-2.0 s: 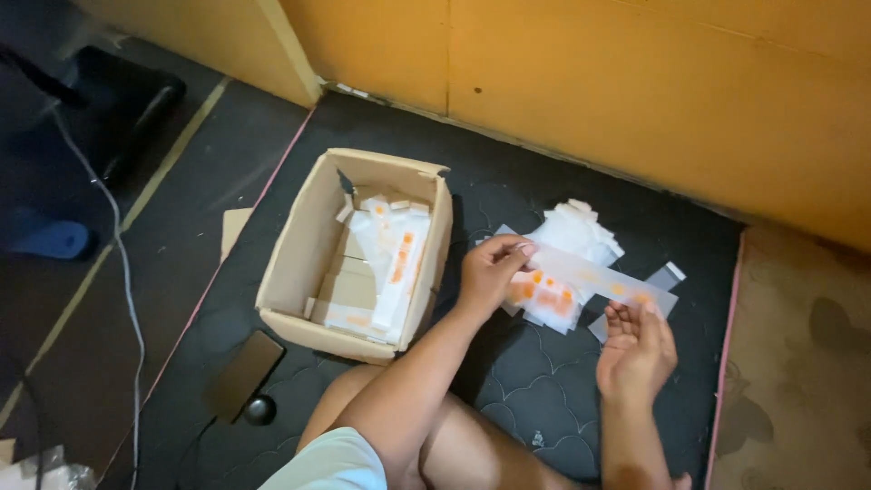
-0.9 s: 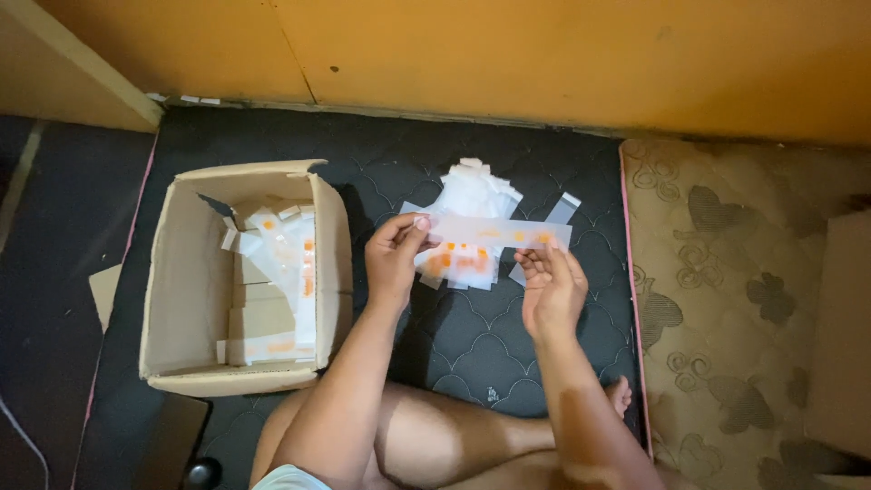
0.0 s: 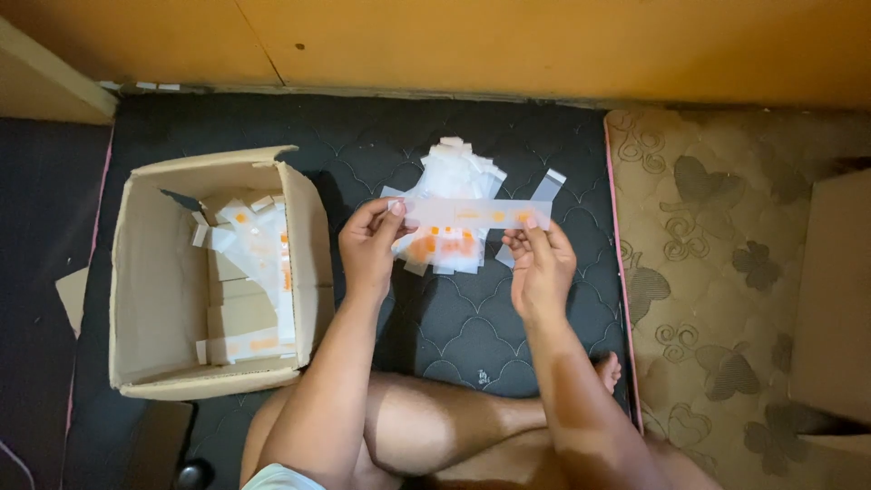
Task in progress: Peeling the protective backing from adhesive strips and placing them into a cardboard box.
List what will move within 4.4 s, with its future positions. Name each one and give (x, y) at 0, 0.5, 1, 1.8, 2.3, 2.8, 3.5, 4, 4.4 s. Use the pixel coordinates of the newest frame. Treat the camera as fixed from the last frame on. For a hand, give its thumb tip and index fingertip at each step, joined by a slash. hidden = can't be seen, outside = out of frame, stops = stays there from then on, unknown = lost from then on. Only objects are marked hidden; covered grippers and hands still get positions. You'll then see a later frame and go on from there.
right hand: (530, 222)/(526, 215) (537, 220)/(535, 213) (536, 221)/(535, 214) (533, 222)/(547, 200) (542, 218)/(545, 209) (547, 218)/(547, 208) stops

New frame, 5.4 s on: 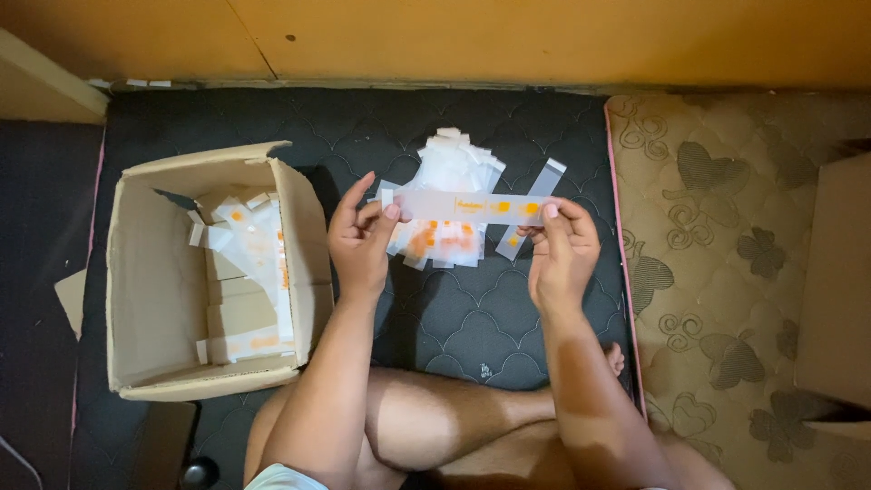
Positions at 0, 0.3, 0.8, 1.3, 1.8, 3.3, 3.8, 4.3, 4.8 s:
translucent plastic strip with orange print: (468, 207) (468, 207) (466, 208) (467, 207) (466, 209) (468, 210) (442, 211) (470, 247) (485, 252)
left hand: (394, 207)/(370, 177) (394, 208)/(372, 179) (392, 207)/(372, 180) (393, 206)/(376, 181) (391, 205)/(378, 185) (395, 210)/(379, 186) (405, 213)/(393, 185) (445, 244)/(453, 245) (470, 309)/(464, 301)
right hand: (553, 209)/(552, 201) (553, 209)/(551, 200) (552, 210)/(551, 201) (552, 210)/(550, 201) (556, 210)/(552, 200) (552, 210)/(550, 200) (472, 244)/(473, 218) (478, 235)/(474, 235) (496, 225)/(492, 222)

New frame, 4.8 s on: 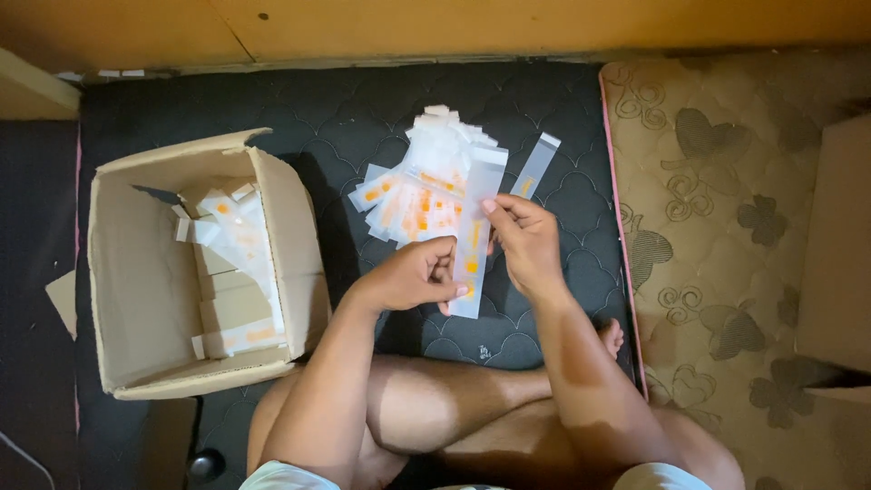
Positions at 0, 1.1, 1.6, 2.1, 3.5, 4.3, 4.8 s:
translucent plastic strip with orange print: (476, 233) (436, 184) (470, 154) (433, 189) hidden hidden hidden
translucent plastic strip with orange print: hidden hidden hidden hidden hidden (369, 184) (511, 217)
left hand: (463, 292)/(457, 284) (420, 218)/(410, 201) (416, 216)/(410, 205) (416, 220)/(400, 211) (198, 274)/(202, 277) (355, 222)/(360, 210) (430, 231)/(430, 222)
right hand: (487, 204)/(483, 201) (461, 206)/(457, 184) (495, 179)/(486, 158) (458, 201)/(441, 186) (251, 242)/(253, 232) (381, 183)/(374, 178) (522, 227)/(522, 224)

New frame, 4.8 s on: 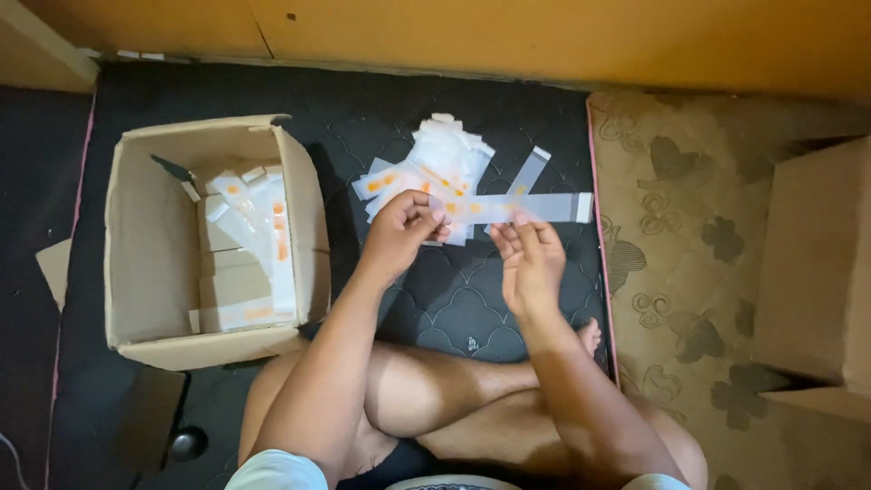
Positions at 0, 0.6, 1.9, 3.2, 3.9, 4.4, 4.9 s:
translucent plastic strip with orange print: (512, 208) (491, 200) (473, 185) (475, 189) (463, 246) (440, 227) (439, 224)
left hand: (439, 214)/(439, 207) (432, 200)/(431, 202) (393, 178)/(407, 178) (400, 183)/(398, 177) (457, 220)/(461, 216) (423, 177)/(425, 177) (426, 176)/(425, 177)
right hand: (520, 219)/(519, 217) (496, 208)/(493, 212) (564, 189)/(539, 185) (540, 190)/(544, 185) (474, 215)/(486, 193) (434, 286)/(428, 267) (430, 292)/(426, 277)

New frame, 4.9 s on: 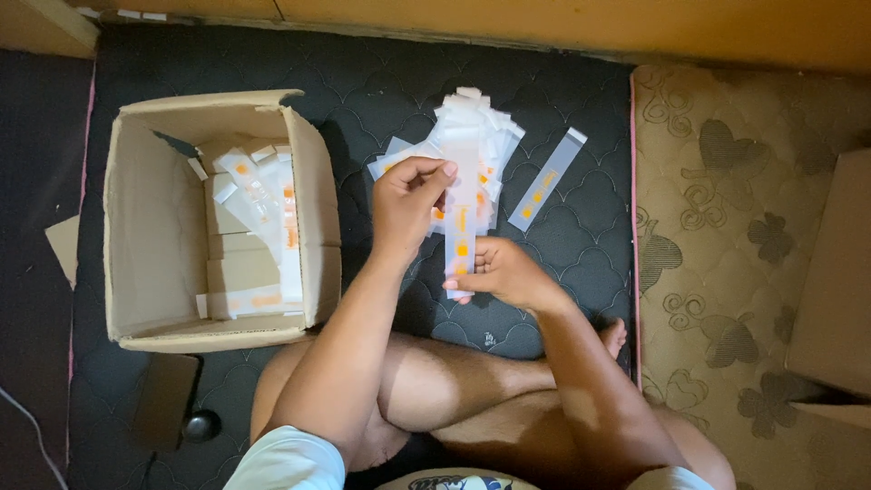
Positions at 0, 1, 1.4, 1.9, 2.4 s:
translucent plastic strip with orange print: (461, 218) (477, 178) (484, 176) (502, 173) (500, 178)
left hand: (450, 166)/(450, 166) (423, 177)/(411, 177) (423, 179)/(404, 170) (412, 161)/(411, 155) (425, 170)/(418, 161)
right hand: (449, 289)/(445, 272) (550, 191)/(546, 188) (558, 187)/(554, 187) (589, 182)/(583, 174) (575, 184)/(592, 157)

